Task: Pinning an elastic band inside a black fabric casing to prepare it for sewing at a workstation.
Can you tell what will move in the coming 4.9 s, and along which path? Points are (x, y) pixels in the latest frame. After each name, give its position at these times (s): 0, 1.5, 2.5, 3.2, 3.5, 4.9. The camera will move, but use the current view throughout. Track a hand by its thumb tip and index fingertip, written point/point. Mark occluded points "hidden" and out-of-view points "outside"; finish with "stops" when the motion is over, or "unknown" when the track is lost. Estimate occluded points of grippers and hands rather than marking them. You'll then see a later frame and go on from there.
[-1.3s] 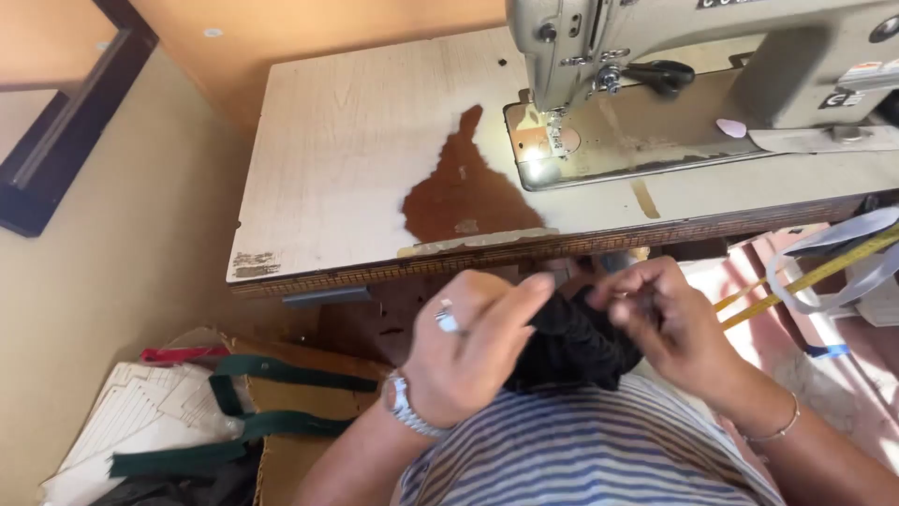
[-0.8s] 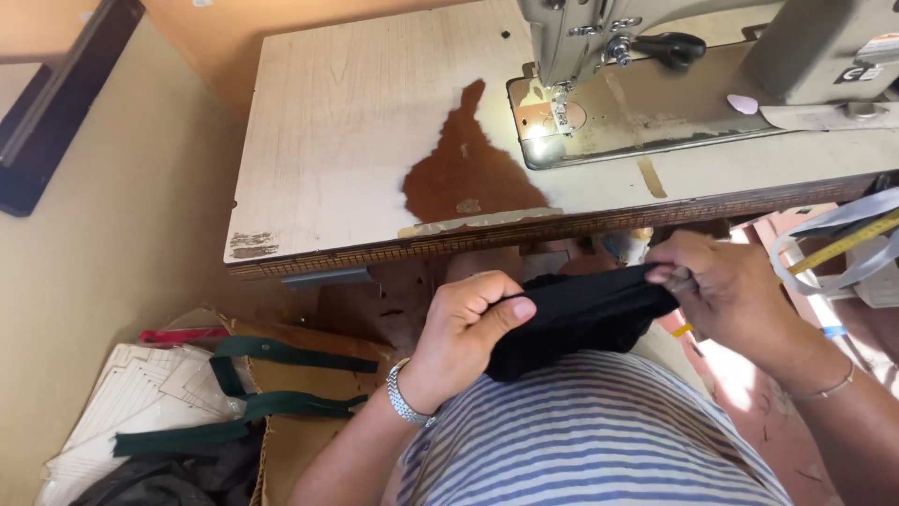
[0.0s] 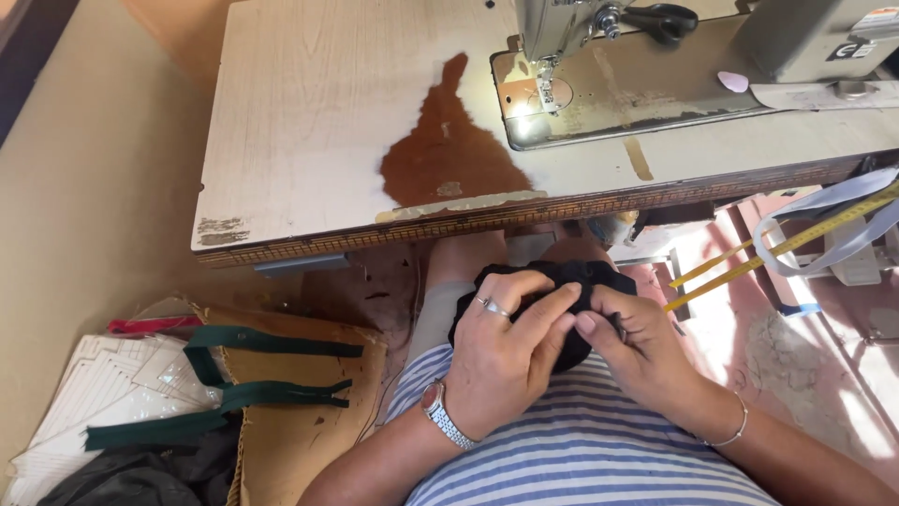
black fabric garment with elastic casing: (565, 302) (550, 325) (556, 306) (579, 305) (572, 307) (564, 308)
small metal thread snips: (618, 326) (616, 348) (647, 306) (639, 313) (643, 325) (612, 375)
left hand: (566, 314)/(575, 285) (537, 299)/(548, 322) (568, 322)/(554, 341) (564, 307)/(573, 266) (578, 312)/(576, 307) (528, 321)/(550, 327)
right hand: (583, 312)/(581, 342) (582, 326)/(582, 356) (606, 337)/(625, 274) (607, 301)/(591, 312) (604, 309)/(590, 326) (560, 376)/(591, 363)

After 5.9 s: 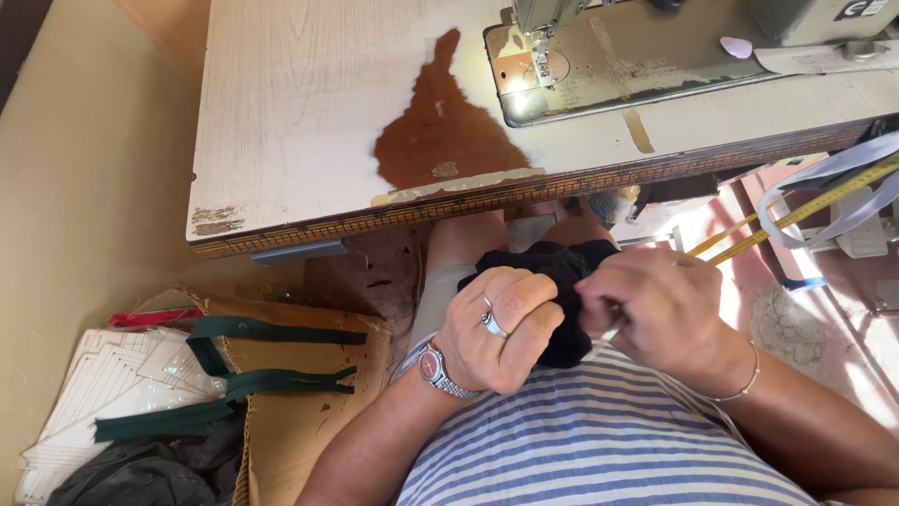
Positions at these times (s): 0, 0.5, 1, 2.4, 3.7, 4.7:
small metal thread snips: (614, 323) (657, 278) (674, 325) (648, 275) (632, 303) (667, 298)
left hand: (540, 296)/(551, 321) (527, 305)/(549, 318) (528, 300)/(549, 319) (522, 306)/(524, 283) (600, 326)/(558, 354) (578, 346)/(573, 357)
right hand: (589, 281)/(589, 288) (605, 319)/(603, 258) (609, 308)/(624, 310) (600, 287)/(595, 280) (626, 322)/(622, 287) (612, 299)/(620, 303)

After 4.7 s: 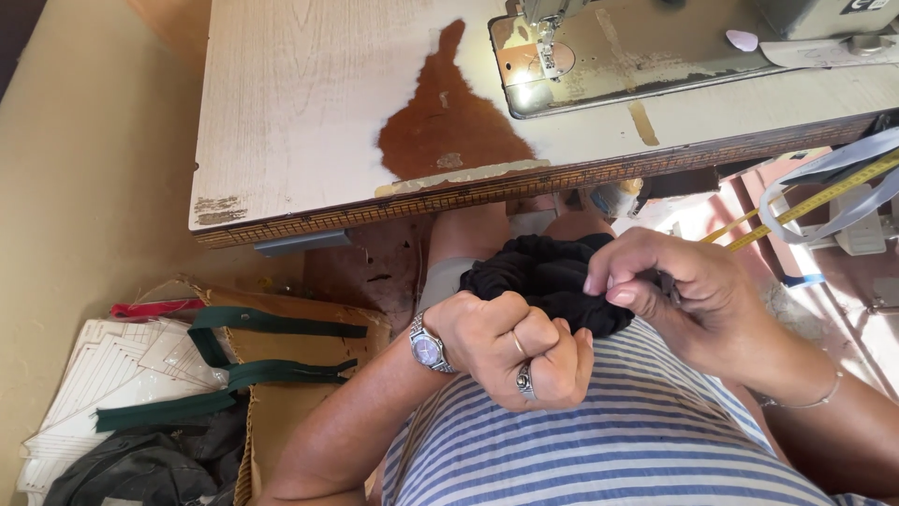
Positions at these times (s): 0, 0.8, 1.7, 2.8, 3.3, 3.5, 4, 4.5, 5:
black fabric garment with elastic casing: (545, 281) (549, 276) (543, 279) (549, 278) (542, 275) (542, 274) (575, 282) (561, 278) (565, 275)
small metal thread snips: (669, 288) (637, 293) (640, 278) (709, 266) (626, 321) (622, 334) (625, 300) (632, 278) (634, 291)
left hand: (580, 335)/(575, 346) (578, 315)/(553, 338) (584, 320)/(563, 334) (588, 320)/(568, 337) (548, 336)/(562, 340) (565, 342)/(570, 342) (537, 250)/(553, 234) (570, 261)/(583, 235) (578, 285)/(579, 273)
right hand: (614, 289)/(622, 293) (634, 309)/(629, 277) (633, 299)/(629, 259) (671, 301)/(678, 236) (592, 291)/(611, 294) (591, 302)/(613, 305) (584, 313)/(589, 300) (597, 278)/(579, 267) (599, 279)/(597, 302)

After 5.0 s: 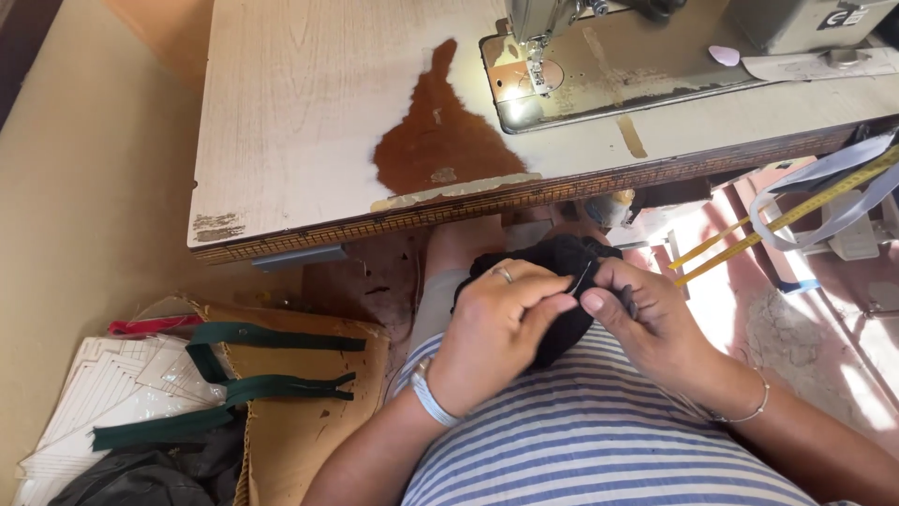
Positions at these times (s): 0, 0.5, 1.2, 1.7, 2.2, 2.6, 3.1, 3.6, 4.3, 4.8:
small metal thread snips: (628, 302) (599, 330) (610, 279) (666, 293) (635, 313) (637, 357) (706, 293) (665, 304) (671, 243) (606, 311)
left hand: (571, 299)/(572, 287) (518, 263)/(523, 267) (524, 315)/(537, 324) (517, 311)/(538, 324) (541, 317)/(545, 331) (539, 321)/(551, 334) (534, 318)/(543, 337) (544, 326)/(553, 336) (531, 300)/(547, 301) (552, 288)/(541, 287)
right hand: (593, 291)/(592, 314) (567, 321)/(577, 340) (575, 283)/(563, 255) (608, 285)/(599, 283) (602, 287)/(593, 294) (612, 287)/(587, 302) (666, 269)/(669, 269) (642, 293)/(629, 271) (629, 237)/(642, 249) (573, 320)/(604, 330)

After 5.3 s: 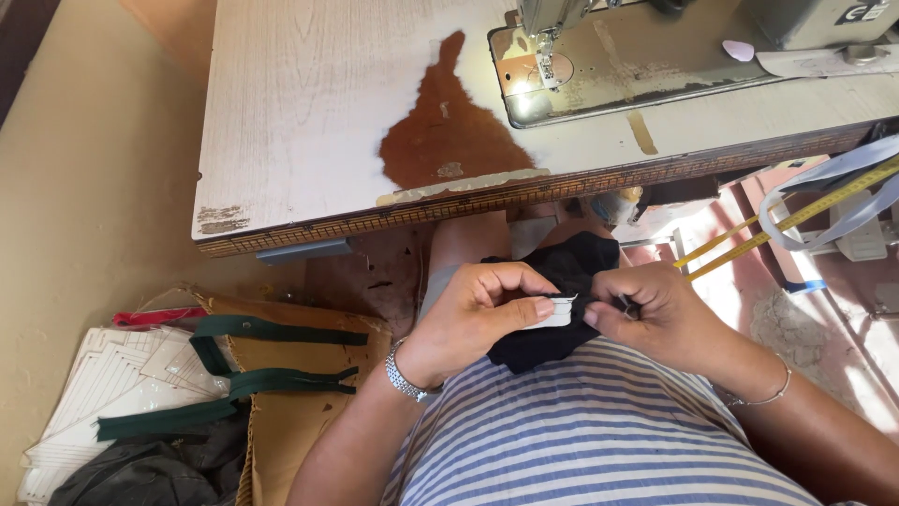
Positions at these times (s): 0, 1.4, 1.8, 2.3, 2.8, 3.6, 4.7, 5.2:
black fabric garment with elastic casing: (559, 292) (582, 289) (610, 293) (565, 298) (566, 294) (563, 295) (578, 300) (565, 296)
small metal thread snips: (628, 305) (687, 282) (744, 345) (703, 348) (667, 313) (660, 290) (644, 243) (683, 347)
left hand: (556, 308)/(560, 305) (572, 273)/(566, 285) (562, 285)/(581, 303) (599, 345)/(587, 357) (608, 344)/(608, 344) (580, 340)/(589, 345) (525, 317)/(540, 321) (550, 330)/(564, 335)
right hand: (589, 307)/(613, 332) (627, 305)/(638, 276) (694, 310)/(726, 298) (629, 340)/(637, 297) (626, 338)/(634, 271) (650, 305)/(641, 262) (630, 247)/(632, 240) (611, 383)/(615, 311)

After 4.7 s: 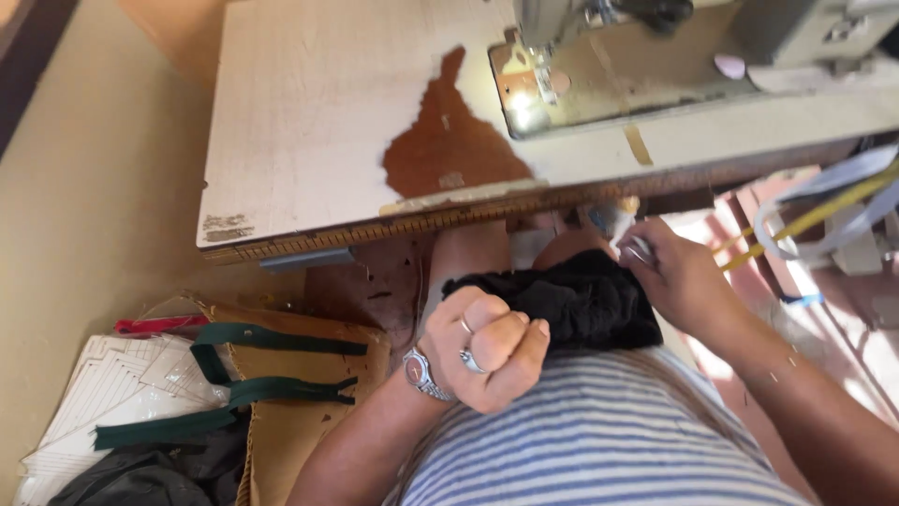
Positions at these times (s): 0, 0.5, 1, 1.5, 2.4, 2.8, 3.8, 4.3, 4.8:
black fabric garment with elastic casing: (576, 304) (564, 300) (557, 300) (548, 293) (552, 294) (569, 300) (573, 309) (580, 299) (586, 288)
small metal thread snips: (641, 252) (679, 350) (638, 337) (621, 314) (620, 357) (696, 253) (624, 258) (671, 251) (642, 304)
left hand: (525, 320)/(539, 324) (549, 333)/(563, 338) (550, 347)/(572, 345) (570, 330)/(576, 336) (575, 330)/(575, 346) (565, 341)/(578, 350) (560, 333)/(564, 330) (588, 306)/(596, 292) (592, 293)/(591, 269)
right hand: (626, 256)/(628, 248) (609, 386)/(612, 316) (615, 325)/(611, 304) (616, 332)/(604, 293) (602, 304)/(608, 299) (653, 231)/(652, 229) (599, 255)/(604, 257) (619, 255)/(636, 211) (611, 296)/(599, 310)

